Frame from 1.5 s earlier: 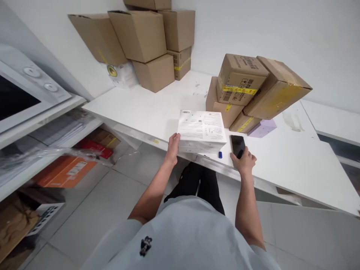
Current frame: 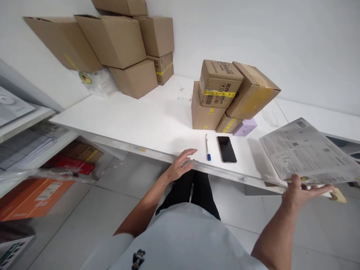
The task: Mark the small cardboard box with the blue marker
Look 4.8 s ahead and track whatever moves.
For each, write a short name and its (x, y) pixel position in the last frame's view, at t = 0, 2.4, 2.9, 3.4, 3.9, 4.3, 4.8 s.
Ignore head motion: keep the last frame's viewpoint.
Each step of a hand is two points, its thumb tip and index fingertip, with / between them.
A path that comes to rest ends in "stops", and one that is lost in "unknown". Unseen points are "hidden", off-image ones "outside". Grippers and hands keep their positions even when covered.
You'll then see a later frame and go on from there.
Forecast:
small cardboard box with yellow tape: (219, 83) (167, 140) (183, 143) (177, 138) (181, 139) stops
left hand: (192, 164)/(197, 151) (136, 132)/(144, 135) (158, 135)/(161, 135) (165, 146)/(160, 137) (165, 143)/(163, 134) (170, 149)/(170, 141) (172, 147)/(171, 142)

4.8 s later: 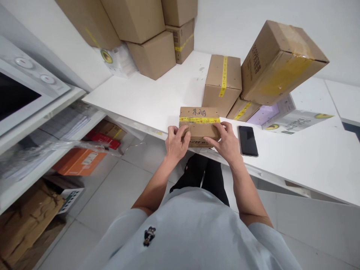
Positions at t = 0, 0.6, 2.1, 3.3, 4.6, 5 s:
small cardboard box with yellow tape: (199, 126) (199, 124) (201, 125) (202, 126) (203, 132) (203, 130)
left hand: (189, 132)/(188, 127) (188, 131)/(188, 119) (192, 142)/(179, 122) (192, 131)/(190, 121) (191, 137)/(181, 119) (191, 133)/(183, 117)
right hand: (204, 136)/(212, 125) (207, 137)/(211, 119) (210, 145)/(214, 136) (216, 131)/(215, 125) (215, 141)/(219, 127) (214, 137)/(218, 126)

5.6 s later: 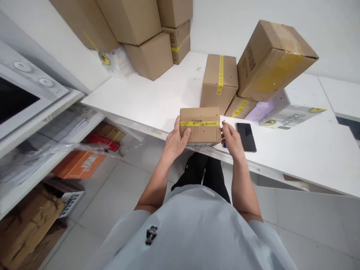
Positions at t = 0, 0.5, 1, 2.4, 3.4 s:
small cardboard box with yellow tape: (200, 126) (201, 125) (204, 125) (209, 126) (208, 126)
white marker with blue cap: (223, 137) (222, 130) (252, 127) (213, 99) (212, 100)
left hand: (189, 128)/(179, 116) (191, 127)/(188, 119) (198, 127)/(195, 119) (209, 129)/(208, 121) (209, 129)/(208, 121)
right hand: (225, 125)/(222, 122) (222, 136)/(220, 130) (250, 129)/(251, 122) (209, 107)/(213, 111) (208, 107)/(211, 112)

